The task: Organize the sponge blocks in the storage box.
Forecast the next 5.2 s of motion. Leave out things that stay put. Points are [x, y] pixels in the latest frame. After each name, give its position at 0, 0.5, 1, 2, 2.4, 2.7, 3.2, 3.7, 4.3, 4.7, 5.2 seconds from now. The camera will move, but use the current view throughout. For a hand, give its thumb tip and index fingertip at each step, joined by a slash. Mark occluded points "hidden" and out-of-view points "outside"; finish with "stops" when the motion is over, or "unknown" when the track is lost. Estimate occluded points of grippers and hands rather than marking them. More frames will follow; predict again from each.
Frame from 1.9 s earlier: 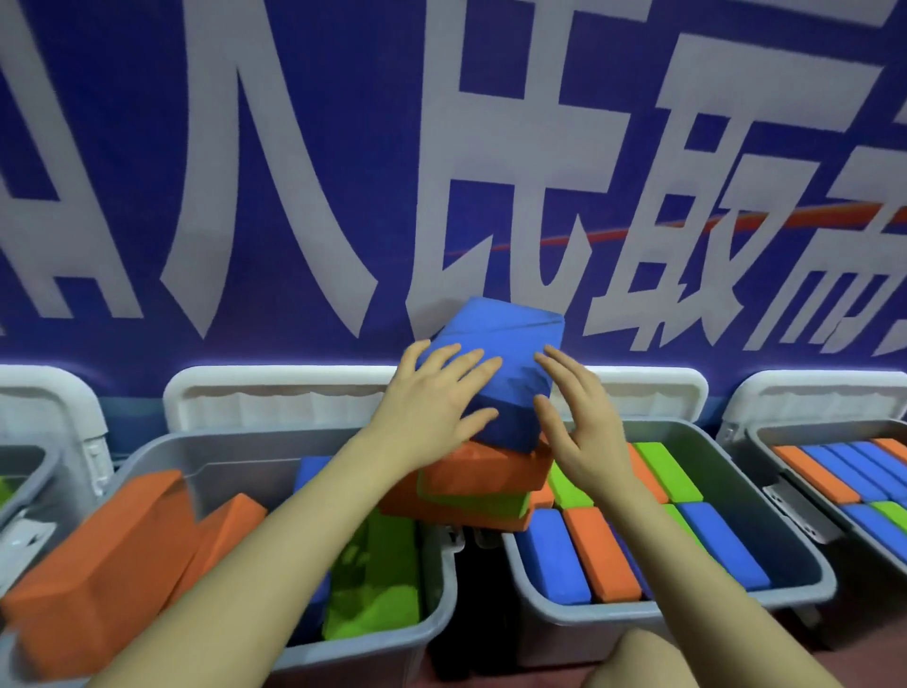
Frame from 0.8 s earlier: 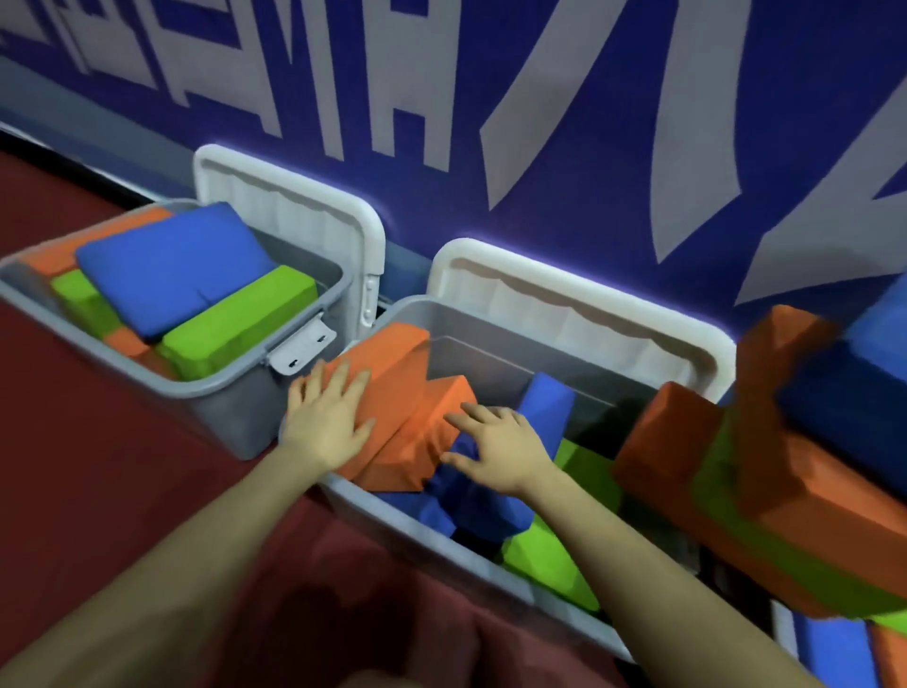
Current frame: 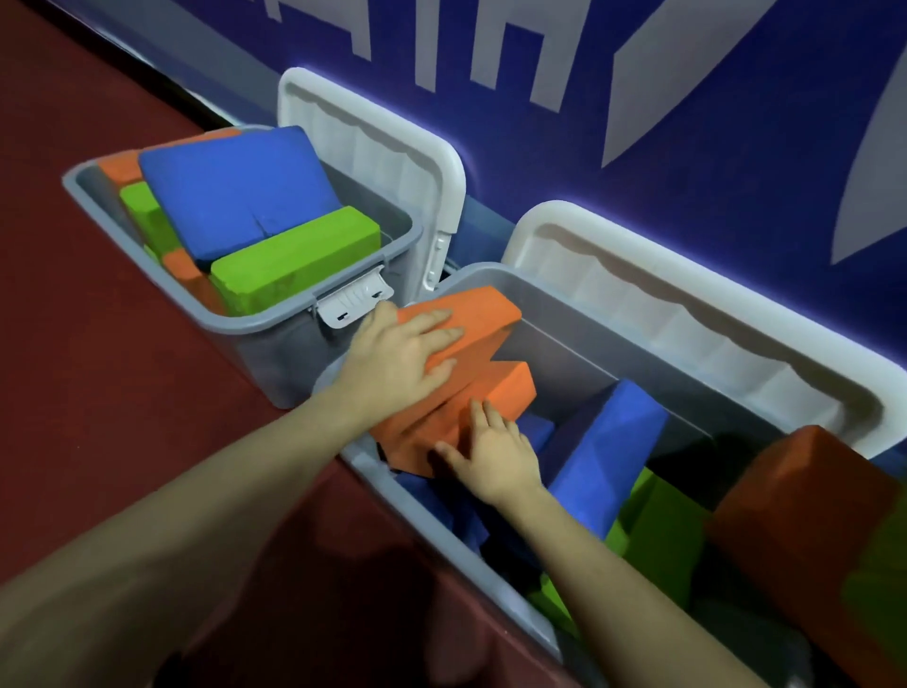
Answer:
orange sponge block: [446, 340] [435, 315] [431, 307] [441, 270] [447, 218] [521, 116] hidden hidden hidden hidden hidden
orange sponge block: [468, 411] [468, 398] [473, 395] [450, 390] [457, 369] [551, 294] outside hidden hidden hidden hidden
left hand: [454, 359]/[454, 337] [432, 346]/[429, 307] [438, 343]/[444, 304] [430, 307]/[427, 261] [438, 285]/[437, 236] [520, 206]/[528, 143] unknown
right hand: [438, 440]/[474, 392] [427, 429]/[489, 397] [419, 425]/[497, 403] [423, 383]/[481, 356] [427, 376]/[487, 337] [510, 319]/[591, 269] unknown

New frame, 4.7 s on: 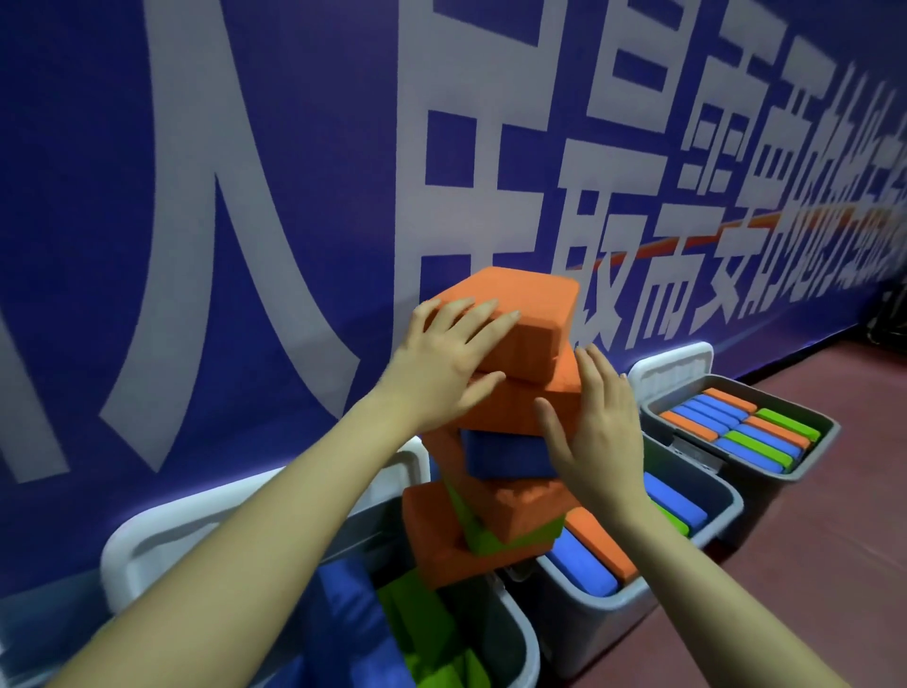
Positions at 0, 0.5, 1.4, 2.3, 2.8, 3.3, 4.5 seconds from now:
orange sponge block: [510, 315] [486, 332] hidden hidden hidden hidden hidden
orange sponge block: [524, 400] [507, 407] hidden hidden hidden hidden hidden
blue sponge block: [347, 624] [347, 624] [344, 653] outside outside outside [257, 667]
left hand: [496, 371]/[502, 313] [290, 508]/[296, 468] outside outside outside outside outside/[213, 687]
right hand: [543, 394]/[580, 348] [348, 515]/[349, 469] outside/[351, 624] outside outside outside outside/[239, 657]

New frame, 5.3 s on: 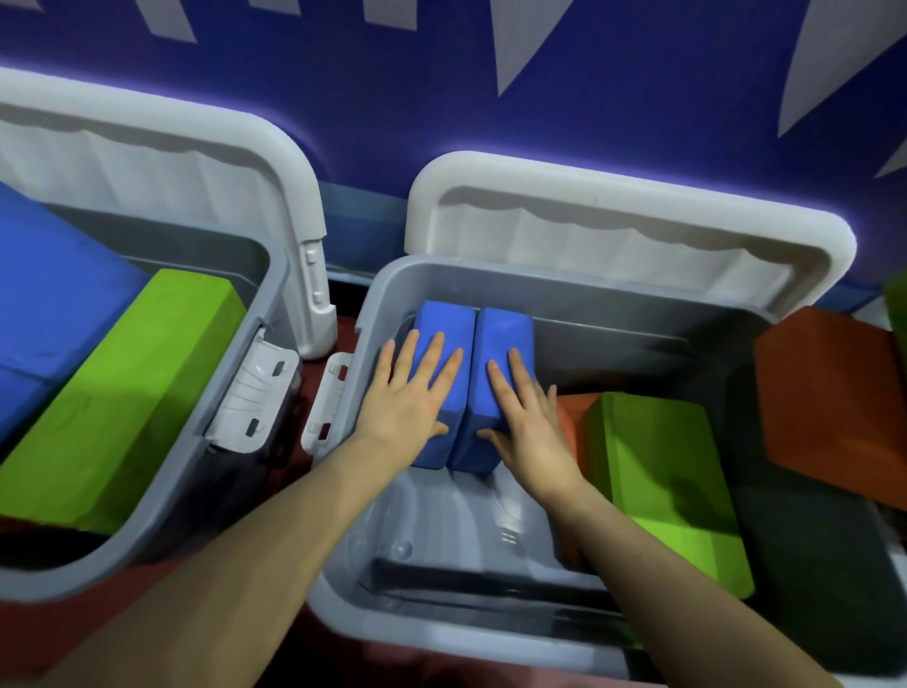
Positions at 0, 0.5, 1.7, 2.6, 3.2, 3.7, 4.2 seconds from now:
blue sponge block: [496, 380] [486, 371] [521, 392] stops
green sponge block: [663, 485] [663, 485] [657, 481] [642, 450] [645, 448] [622, 463] [641, 508]
left hand: [449, 417]/[455, 337] [454, 416]/[451, 332] [609, 569]/[602, 460] [600, 504]/[586, 455] [586, 517]/[633, 440] [621, 516]/[627, 418] [695, 518]/[665, 420]
right hand: [484, 423]/[492, 356] [482, 441]/[482, 374] [658, 601]/[627, 480] [642, 546]/[624, 452] [646, 530]/[651, 441] [654, 532]/[653, 418] [727, 520]/[689, 417]

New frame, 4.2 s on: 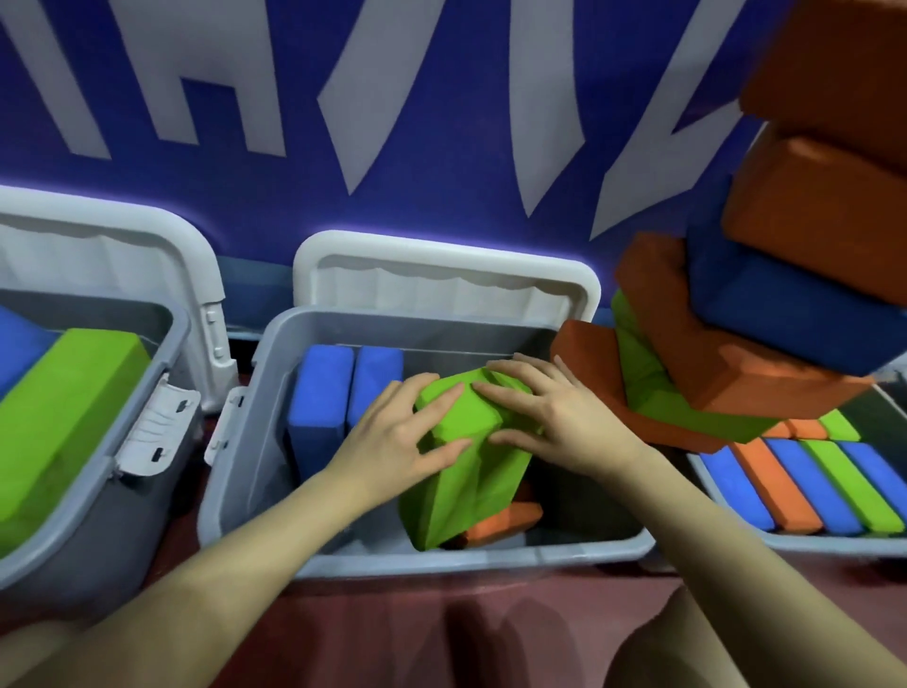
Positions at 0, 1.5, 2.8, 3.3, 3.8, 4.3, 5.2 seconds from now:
blue sponge block: [376, 380] [376, 380] [380, 398] [374, 397] [374, 399] [372, 400] [380, 379]
green sponge block: [465, 454] [310, 441] [306, 465] [314, 474] [311, 478] [308, 481] [305, 486]
orange sponge block: [503, 521] [503, 521] [503, 521] [503, 521] [503, 521] [503, 521] [474, 469]
left hand: [469, 430]/[458, 383] [349, 455]/[331, 391] [345, 449]/[318, 411] [355, 440]/[334, 393] [347, 447]/[323, 408] [346, 440]/[327, 401] [390, 449]/[375, 417]
right hand: [489, 430]/[475, 380] [364, 422]/[342, 386] [344, 385]/[336, 362] [337, 387]/[329, 363] [337, 389]/[331, 365] [345, 388]/[339, 369] [428, 463]/[413, 425]

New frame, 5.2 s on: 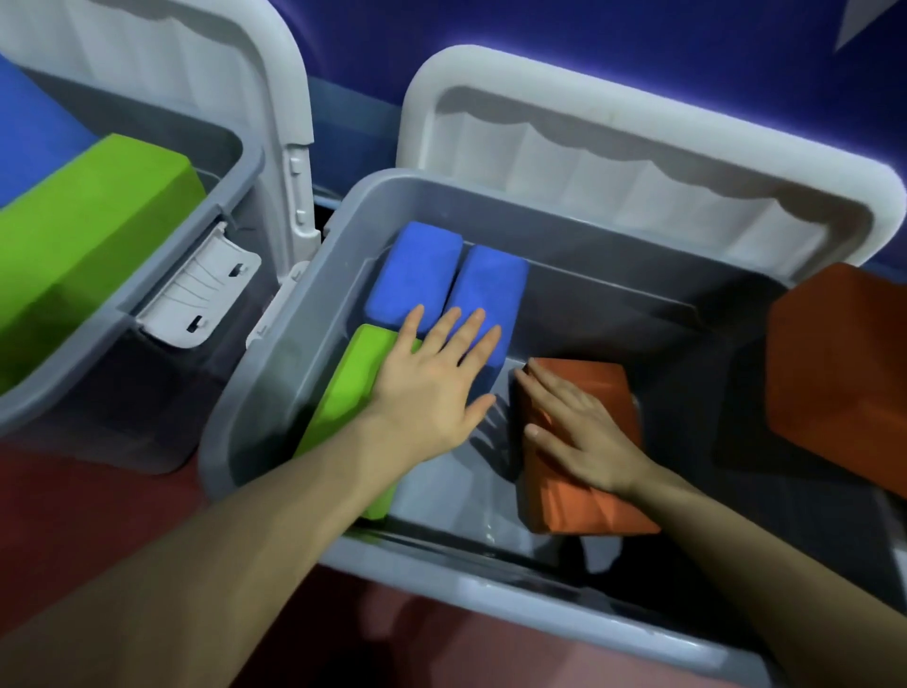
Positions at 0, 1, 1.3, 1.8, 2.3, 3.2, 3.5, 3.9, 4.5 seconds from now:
green sponge block: [347, 404] [347, 404] [347, 404] [347, 404] [347, 404] [347, 404] [347, 404] [340, 424] [333, 419]
orange sponge block: [584, 447] [572, 422] [573, 415] [568, 403] [546, 427] [466, 438] [459, 443] [457, 458] [463, 448]
left hand: [482, 394]/[469, 345] [547, 444]/[552, 374] [551, 430]/[560, 378] [563, 381]/[556, 337] [544, 318]/[576, 248] [440, 357]/[482, 315] [443, 375]/[470, 331] [420, 357]/[429, 322] [418, 345]/[431, 301]
right hand: [528, 426]/[518, 368] [560, 449]/[550, 401] [558, 470]/[568, 390] [572, 453]/[575, 389] [539, 381]/[576, 312] [421, 407]/[470, 364] [418, 415]/[466, 371] [433, 348]/[464, 317] [441, 364]/[472, 333]

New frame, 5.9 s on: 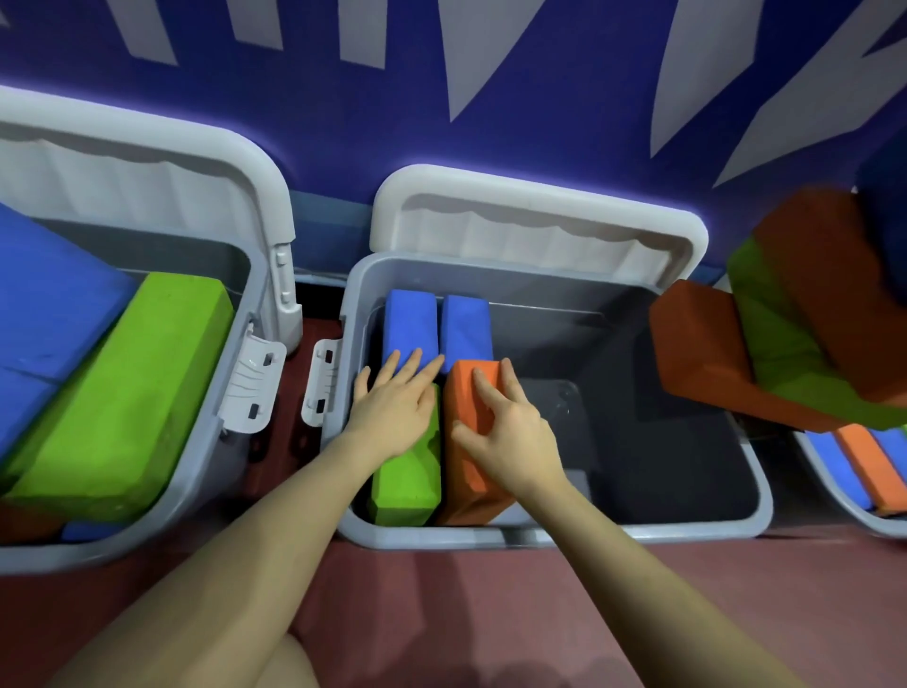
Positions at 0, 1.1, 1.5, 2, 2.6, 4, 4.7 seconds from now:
green sponge block: [407, 468] [414, 451] [415, 459] [477, 485] stops
orange sponge block: [475, 443] [474, 449] [473, 457] [507, 436] stops
left hand: [429, 383]/[440, 349] [434, 373]/[423, 336] [430, 371]/[425, 333] [513, 300]/[494, 252] outside outside outside
right hand: [454, 424]/[472, 365] [451, 371]/[452, 335] [449, 369]/[452, 336] [581, 303]/[582, 269] outside outside outside

